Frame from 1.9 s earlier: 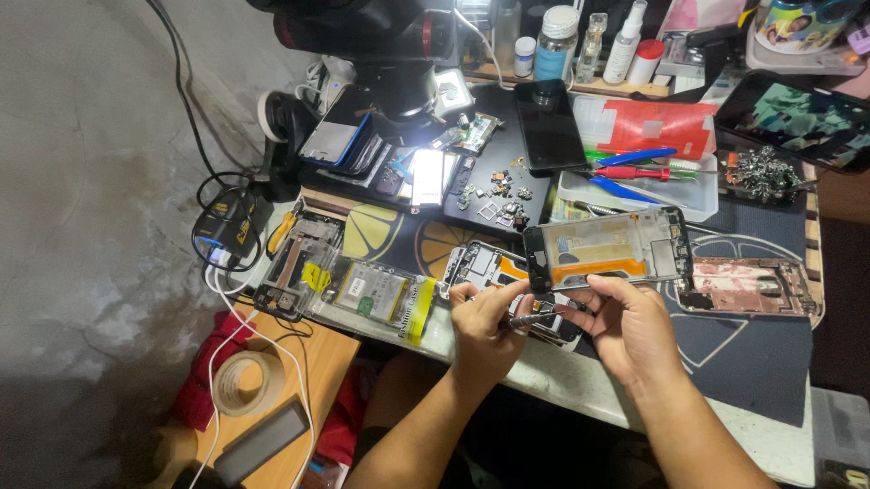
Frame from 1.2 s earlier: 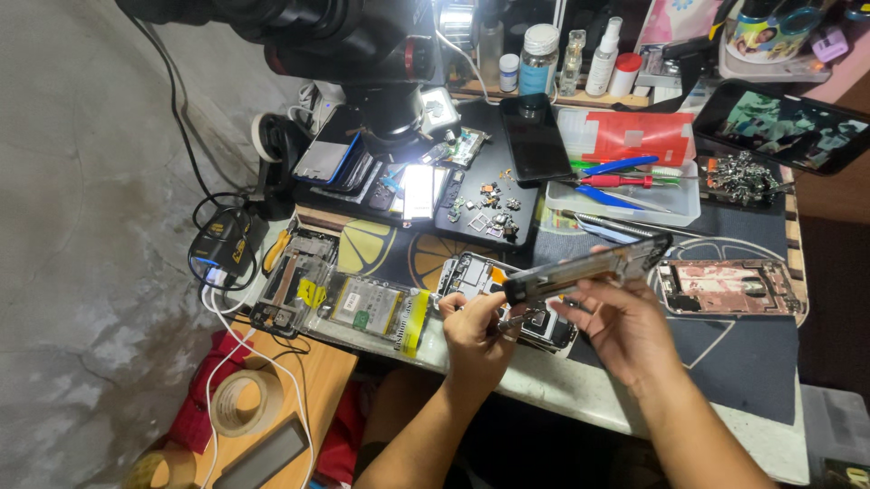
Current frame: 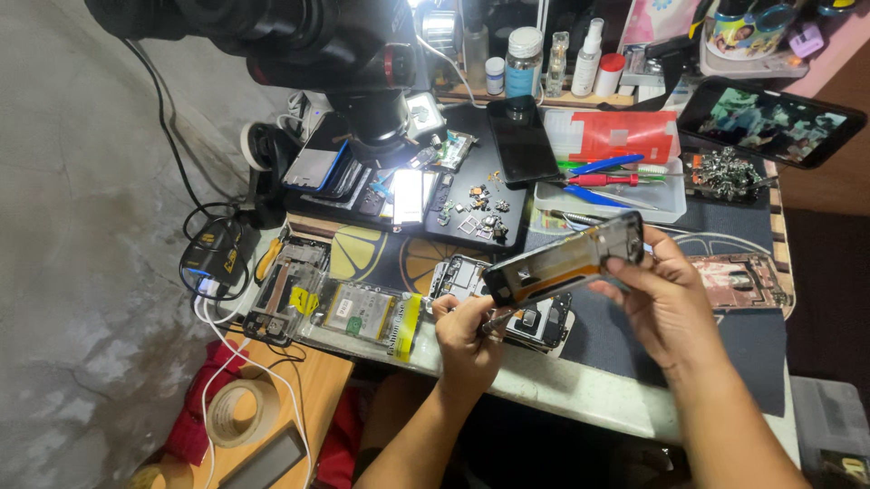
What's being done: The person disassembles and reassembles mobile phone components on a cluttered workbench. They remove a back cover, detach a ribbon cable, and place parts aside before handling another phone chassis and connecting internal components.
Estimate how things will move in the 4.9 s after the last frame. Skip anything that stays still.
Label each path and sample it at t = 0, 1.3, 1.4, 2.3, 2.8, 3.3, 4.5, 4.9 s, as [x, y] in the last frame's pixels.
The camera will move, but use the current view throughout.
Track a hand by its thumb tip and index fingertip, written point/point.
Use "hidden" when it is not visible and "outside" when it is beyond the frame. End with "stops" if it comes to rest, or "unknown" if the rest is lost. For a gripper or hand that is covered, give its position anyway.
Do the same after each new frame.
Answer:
black phone mid-frame with orange strip: [564, 259] [570, 261] [570, 262] [527, 262] [605, 248] [655, 249] [656, 338] [667, 346]
precision screwdriver with red cap: [495, 323] [418, 324] [416, 324] [435, 310] [446, 343] [380, 359] [669, 379] [662, 353]
silver phone chassis with orange ribbon cables: [500, 299] [500, 299] [500, 299] [481, 295] [489, 295] stops
left hand: [508, 310]/[503, 303] [420, 327]/[405, 325] [420, 326]/[409, 322] [430, 314]/[420, 316] [445, 333]/[416, 343] [408, 334]/[389, 347] [633, 364]/[633, 349] [612, 352]/[615, 327]
right hand: [616, 263]/[621, 227] [615, 284]/[623, 262] [616, 284]/[617, 263] [573, 278]/[583, 265] [648, 267]/[650, 247] [708, 269]/[696, 256] [700, 359]/[707, 325] [702, 363]/[706, 344]

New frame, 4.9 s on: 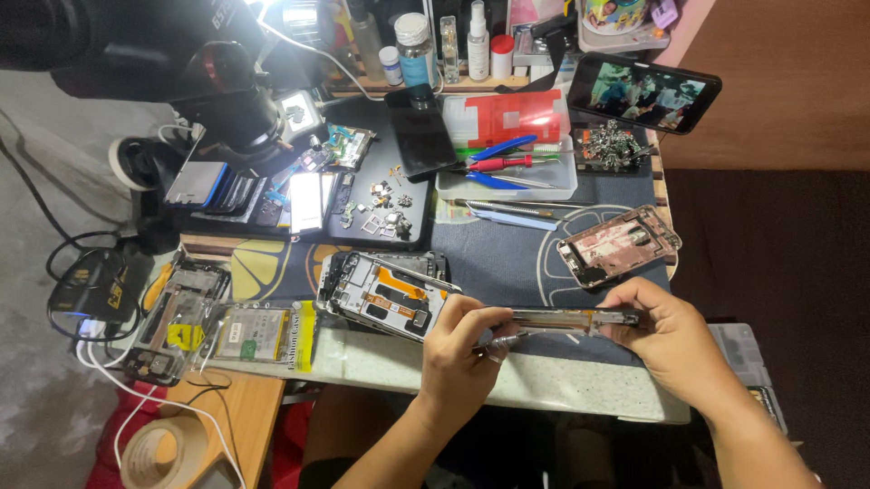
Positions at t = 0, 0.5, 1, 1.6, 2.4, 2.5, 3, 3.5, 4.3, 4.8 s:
black phone mid-frame with orange strip: [564, 321] [557, 329] [554, 334] [528, 342] [526, 340] [527, 340] [523, 330] [523, 334] [515, 338] [515, 338]
precision screwdriver with red cap: [500, 344] [503, 253] [508, 247] [481, 243] stops
silver metal craft knife: [514, 209] [514, 209] [514, 209] [514, 209] hidden hidden hidden [461, 398] [450, 394] [454, 394]
left hand: [509, 335]/[507, 311] [492, 258]/[489, 249] [494, 245]/[494, 231] [492, 170]/[493, 168] [557, 211]/[548, 209] [566, 208]/[561, 203] [504, 166]/[480, 138] [451, 380]/[472, 332] [508, 355]/[502, 337] [502, 348]/[500, 334]
right hand: [602, 331]/[603, 313] [600, 345]/[579, 322] [578, 346]/[565, 322] [550, 350]/[543, 331] [554, 348]/[545, 328] [553, 348]/[544, 327] [558, 342]/[547, 321] [557, 339]/[549, 322] [552, 339]/[547, 321] [559, 345]/[541, 324]

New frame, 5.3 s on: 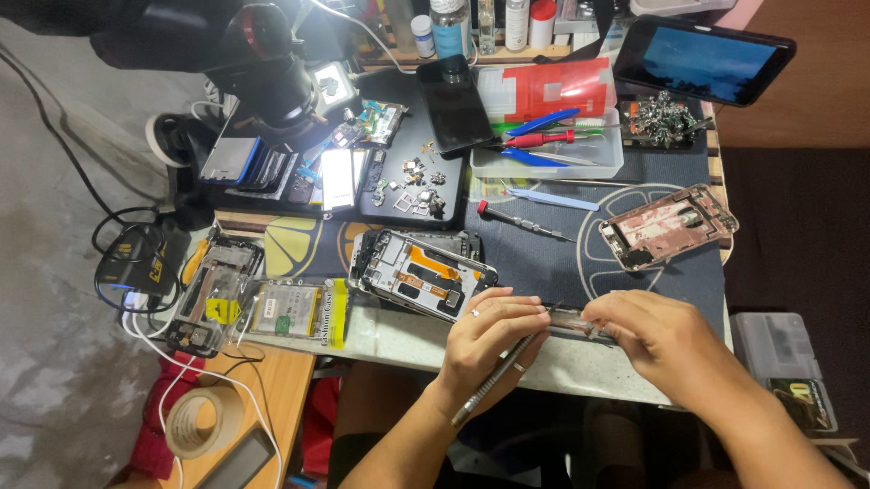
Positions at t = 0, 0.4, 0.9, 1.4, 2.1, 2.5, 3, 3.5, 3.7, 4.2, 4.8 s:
right hand: [609, 332]/[585, 309] [608, 332]/[587, 308] [609, 328]/[588, 307] [610, 328]/[590, 307] [611, 327]/[606, 308] [613, 326]/[607, 309] [615, 323]/[606, 310] [616, 321]/[607, 310] [616, 321]/[607, 310] [614, 319]/[607, 306] [628, 327]/[628, 312]

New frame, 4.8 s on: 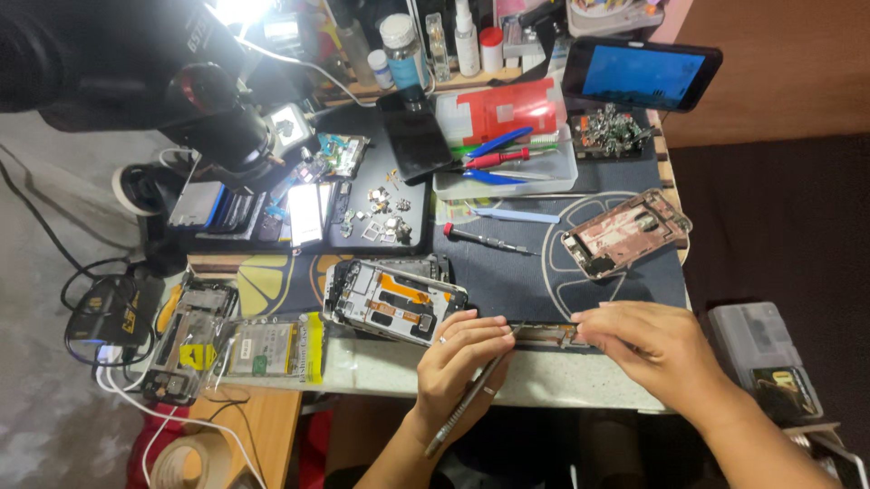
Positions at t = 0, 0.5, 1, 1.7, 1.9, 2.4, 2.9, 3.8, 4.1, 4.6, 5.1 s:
black phone mid-frame with orange strip: [533, 334] [533, 335] [532, 336] [532, 335] [533, 333] [530, 336] [530, 337] [547, 336] [561, 337] stops
silver metal craft knife: [464, 405] [466, 403] [466, 401] [465, 403] [466, 400] [464, 402] [463, 402] [465, 403] [490, 402] [497, 400] [500, 393]
left hand: [511, 351]/[507, 338] [513, 350]/[510, 338] [511, 350]/[510, 338] [513, 348]/[511, 337] [511, 350]/[511, 339] [509, 350]/[508, 340] [507, 350]/[507, 342] [523, 350]/[522, 337] [545, 351]/[546, 337] [551, 355]/[550, 345] [548, 353]/[552, 342]
right hand: [589, 337]/[587, 323] [587, 336]/[585, 322] [590, 336]/[584, 322] [590, 334]/[585, 321] [594, 335]/[585, 320] [592, 336]/[584, 322] [590, 336]/[584, 322] [571, 340]/[568, 321] [577, 338]/[568, 317] [580, 328]/[565, 316] [578, 321]/[564, 313]

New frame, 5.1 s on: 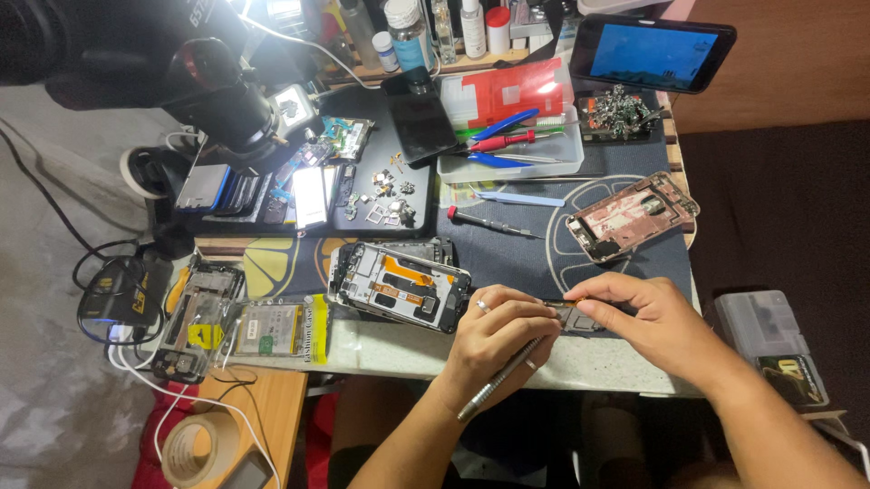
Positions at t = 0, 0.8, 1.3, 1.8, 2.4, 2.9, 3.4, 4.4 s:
silver metal craft knife: [502, 376] [496, 373] [477, 364] [483, 358] [482, 360] [476, 390] [482, 382] [483, 370]
left hand: [551, 338]/[555, 326] [551, 335]/[550, 326] [530, 325]/[526, 318] [532, 317]/[529, 313] [532, 323]/[529, 316] [533, 346]/[532, 340] [534, 342]/[536, 335] [536, 337]/[535, 331]
right hand: [582, 307]/[569, 299] [582, 308]/[567, 301] [588, 303]/[578, 296] [585, 294]/[577, 292] [584, 296]/[576, 294] [592, 324]/[582, 322] [592, 313]/[580, 308] [593, 313]/[581, 307]

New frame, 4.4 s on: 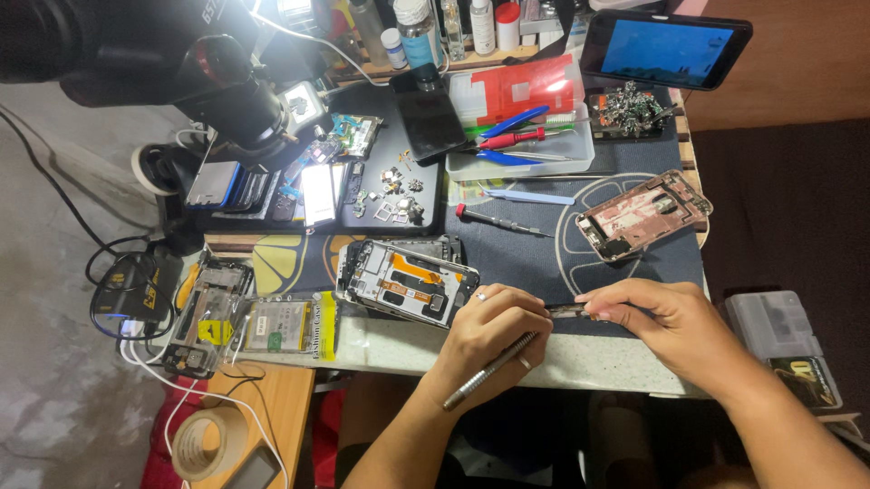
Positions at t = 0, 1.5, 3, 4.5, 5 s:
silver metal craft knife: [491, 368] [493, 395] stops

